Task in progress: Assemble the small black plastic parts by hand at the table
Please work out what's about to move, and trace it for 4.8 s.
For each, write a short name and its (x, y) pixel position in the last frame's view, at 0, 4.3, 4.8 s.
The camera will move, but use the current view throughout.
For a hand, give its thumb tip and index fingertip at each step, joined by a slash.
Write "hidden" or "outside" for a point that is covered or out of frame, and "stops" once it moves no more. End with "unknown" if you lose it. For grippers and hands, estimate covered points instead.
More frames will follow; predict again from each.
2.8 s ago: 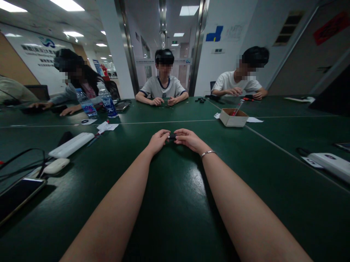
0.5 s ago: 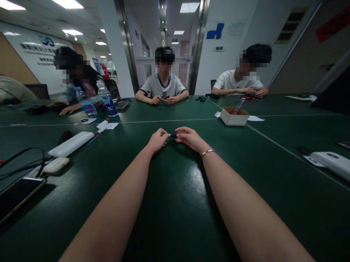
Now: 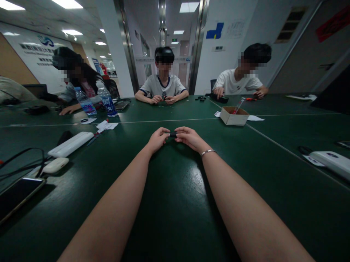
small black plastic part: (173, 135) (165, 134) (165, 134)

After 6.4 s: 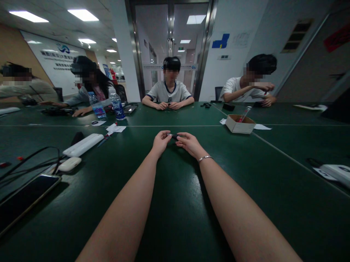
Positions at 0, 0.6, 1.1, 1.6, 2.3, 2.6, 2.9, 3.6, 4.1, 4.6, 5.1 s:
left hand: (172, 136)/(171, 132) (173, 137)/(173, 135) (173, 137)/(173, 137) (173, 136)/(173, 139) (172, 134)/(172, 141) (172, 133)/(171, 141) (170, 132)/(170, 142) (172, 133)/(172, 142) (171, 133)/(172, 134) stops

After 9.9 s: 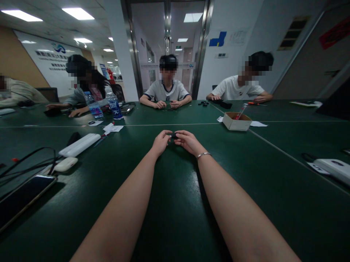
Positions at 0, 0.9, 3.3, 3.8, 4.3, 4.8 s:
small black plastic part: (173, 136) (173, 136) hidden (190, 147) (177, 138) (177, 139)

